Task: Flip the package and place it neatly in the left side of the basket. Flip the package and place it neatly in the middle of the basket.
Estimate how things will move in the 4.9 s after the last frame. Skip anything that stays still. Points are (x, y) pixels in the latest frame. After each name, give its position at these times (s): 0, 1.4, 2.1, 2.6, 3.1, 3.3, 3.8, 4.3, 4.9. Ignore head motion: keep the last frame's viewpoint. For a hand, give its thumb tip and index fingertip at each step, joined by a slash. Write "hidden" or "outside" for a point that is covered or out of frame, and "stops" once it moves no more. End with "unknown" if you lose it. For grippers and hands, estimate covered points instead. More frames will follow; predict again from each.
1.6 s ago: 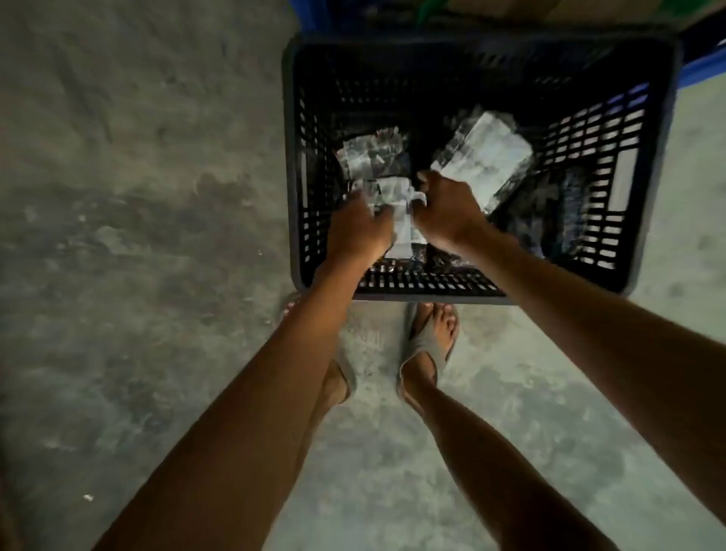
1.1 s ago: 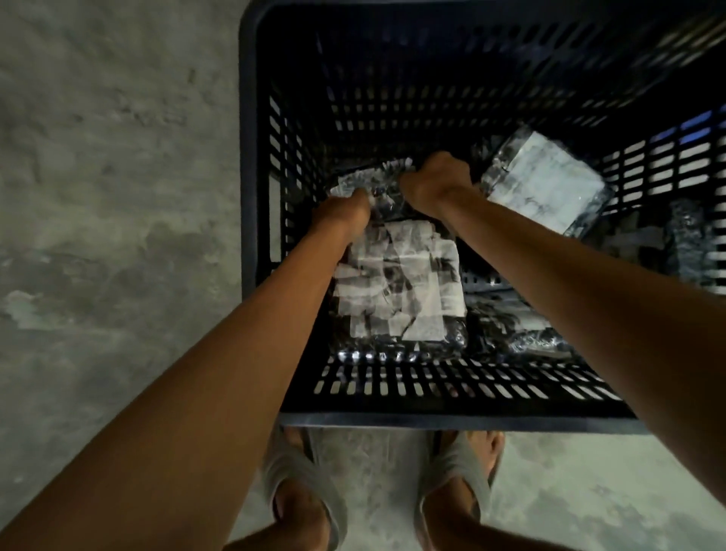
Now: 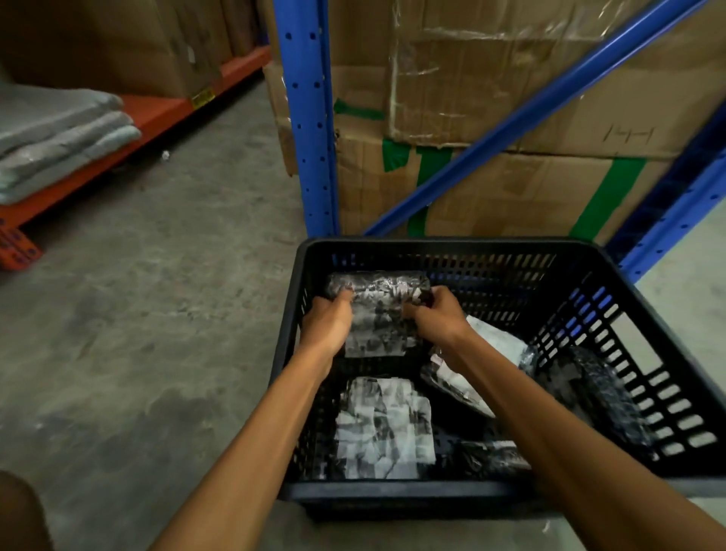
black plastic-wrapped package with white label: (379, 315) (384, 317) (371, 364) (371, 356) (370, 353) (370, 353) (370, 353) (370, 353) hidden
black plastic-wrapped package with white label: (383, 428) (383, 428) (383, 428) (383, 428) (383, 428) (385, 436) (390, 432) (406, 329) (380, 353)
left hand: (347, 282)/(337, 298) (364, 288)/(340, 293) (351, 348)/(344, 345) (347, 344)/(343, 335) (359, 402)/(351, 395) (357, 433)/(348, 447) (372, 395)/(364, 401) (363, 315)/(356, 297) (358, 350)/(349, 333)
right hand: (399, 306)/(410, 304) (387, 317)/(396, 317) (391, 345)/(404, 341) (385, 346)/(394, 344) (428, 407)/(438, 412) (415, 427)/(420, 433) (401, 389)/(424, 421) (436, 297)/(434, 309) (392, 341)/(387, 341)

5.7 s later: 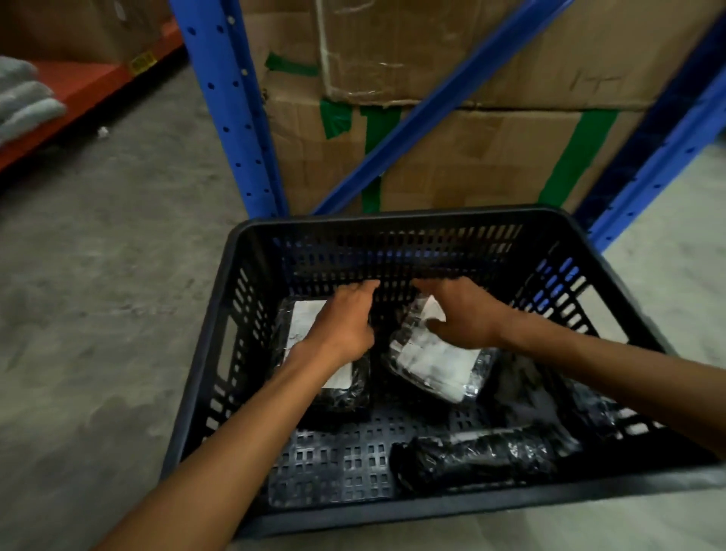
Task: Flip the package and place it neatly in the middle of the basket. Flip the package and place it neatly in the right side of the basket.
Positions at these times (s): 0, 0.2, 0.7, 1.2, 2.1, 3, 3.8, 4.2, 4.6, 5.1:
black plastic-wrapped package with white label: (440, 354) (440, 354) (454, 341) (447, 281) (329, 341) (321, 336) stops
black wrapped package with smudged label: hidden hidden hidden (447, 364) (447, 364) (451, 342) (514, 343) (477, 336) (453, 334) (491, 370)
left hand: (365, 322)/(374, 274) (373, 338)/(406, 288) (401, 347)/(408, 309) (394, 244)/(398, 253) (311, 308)/(302, 268) (422, 389)/(394, 326) (497, 281)/(459, 295) (447, 301)/(408, 307) (428, 332)/(401, 318) (451, 365)/(430, 325)
right hand: (425, 321)/(416, 290) (488, 375)/(462, 303) (495, 363)/(471, 319) (505, 244)/(470, 257) (388, 301)/(399, 271) (468, 367)/(466, 306) (505, 235)/(477, 277) (467, 315)/(487, 289) (445, 339)/(472, 316) (469, 357)/(455, 317)

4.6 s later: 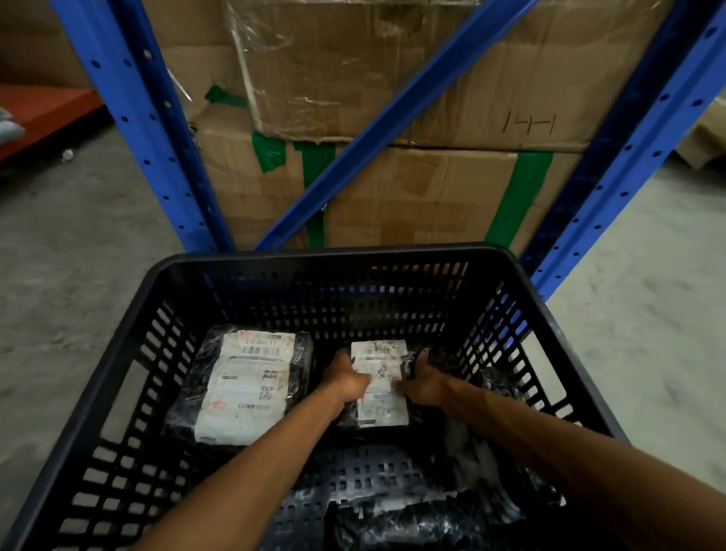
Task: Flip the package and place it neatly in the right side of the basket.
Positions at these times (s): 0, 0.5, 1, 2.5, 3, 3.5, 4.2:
black wrapped package with smudged label: (381, 384) (373, 450) stops
black plastic-wrapped package with white label: (408, 523) (408, 523) (401, 512) (388, 371) (389, 377) stops
black plastic-wrapped package with white label: (493, 443) (493, 443) (493, 443) (493, 443) (495, 475) (490, 457) (395, 372)
left hand: (375, 373)/(351, 355) (379, 419)/(368, 370) outside/(368, 497) (368, 356)/(326, 322) (467, 506)/(455, 491) (507, 539)/(496, 490) (342, 320)/(362, 329)
right hand: (390, 382)/(424, 354) (404, 407)/(396, 360) (452, 539)/(410, 495) (417, 357)/(429, 316) (524, 467)/(469, 436) (527, 473)/(483, 466) (452, 259)/(434, 297)

